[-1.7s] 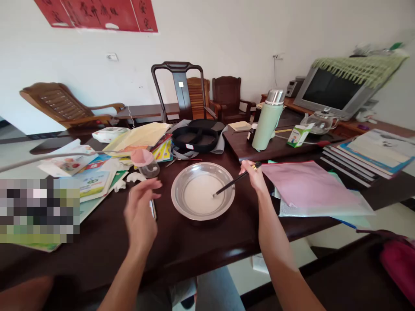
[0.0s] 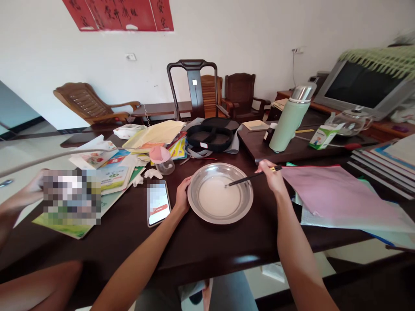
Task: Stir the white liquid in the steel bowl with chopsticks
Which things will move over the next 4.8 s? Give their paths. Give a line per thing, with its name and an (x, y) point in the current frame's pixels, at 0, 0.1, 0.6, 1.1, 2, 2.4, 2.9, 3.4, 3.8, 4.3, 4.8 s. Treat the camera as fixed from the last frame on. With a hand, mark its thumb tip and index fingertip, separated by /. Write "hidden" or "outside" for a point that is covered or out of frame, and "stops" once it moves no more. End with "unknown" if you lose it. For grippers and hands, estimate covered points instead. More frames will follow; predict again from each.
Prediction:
pair of black chopsticks with gold bands: (253, 176) (257, 182) (243, 183) (241, 177) (253, 175) (247, 175) (257, 180) (252, 185) (254, 185) (240, 184) (246, 177)
right hand: (257, 163)/(257, 175) (260, 163)/(259, 176) (252, 167)/(251, 179) (249, 167)/(249, 177) (257, 163)/(256, 175) (252, 165)/(252, 176) (259, 162)/(258, 176) (254, 165)/(254, 179) (256, 164)/(255, 179) (248, 169)/(249, 180) (251, 166)/(253, 176)

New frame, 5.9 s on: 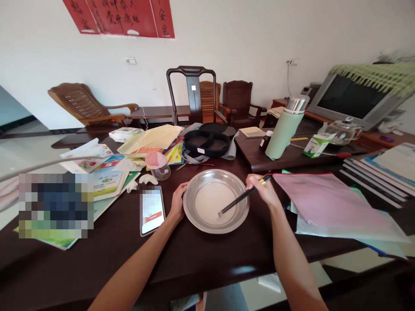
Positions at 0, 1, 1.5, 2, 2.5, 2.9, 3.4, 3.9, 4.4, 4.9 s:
pair of black chopsticks with gold bands: (245, 194) (237, 186) (252, 185) (252, 190) (244, 193) (246, 194) (235, 193) (239, 187) (252, 185) (250, 192)

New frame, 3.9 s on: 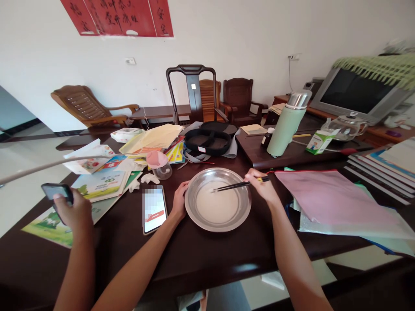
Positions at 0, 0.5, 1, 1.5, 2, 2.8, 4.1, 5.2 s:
pair of black chopsticks with gold bands: (241, 185) (253, 183) (251, 190) (244, 192) (237, 191) (239, 189) (237, 184) (256, 187)
left hand: (189, 181)/(192, 181) (189, 186)/(192, 185) (193, 181)/(194, 182) (57, 191)/(73, 185) (59, 192)/(93, 186) (191, 185)/(194, 185) stops
right hand: (248, 174)/(248, 185) (254, 171)/(255, 183) (255, 173)/(254, 186) (252, 174)/(252, 186) (241, 189)/(248, 180) (249, 174)/(250, 181) (244, 177)/(245, 184) (259, 169)/(258, 181)

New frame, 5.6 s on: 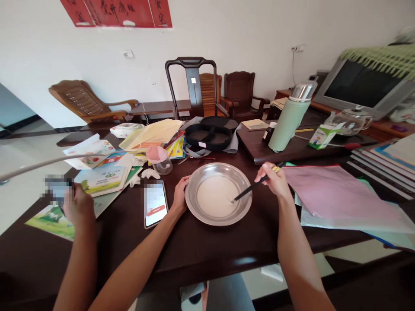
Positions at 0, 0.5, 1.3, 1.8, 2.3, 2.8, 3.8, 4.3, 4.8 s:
pair of black chopsticks with gold bands: (257, 182) (240, 185) (243, 186) (236, 183) (244, 178) (252, 179) (239, 186) (238, 179) (252, 177)
right hand: (260, 164)/(259, 176) (249, 170)/(248, 179) (248, 170)/(248, 180) (245, 172)/(245, 180) (248, 169)/(249, 177) (252, 166)/(252, 176) (246, 173)/(245, 181) (245, 171)/(244, 179) (253, 165)/(251, 177)

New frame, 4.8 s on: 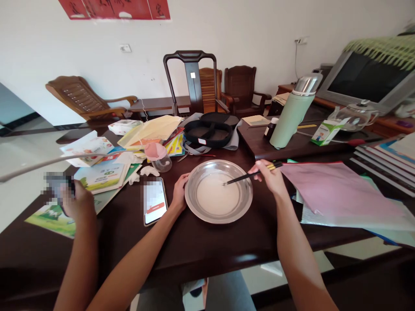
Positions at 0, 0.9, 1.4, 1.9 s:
pair of black chopsticks with gold bands: (253, 175) (255, 178) (247, 182) (239, 180)
right hand: (253, 163)/(251, 174) (256, 162)/(255, 176) (250, 167)/(249, 178) (246, 169)/(244, 179)

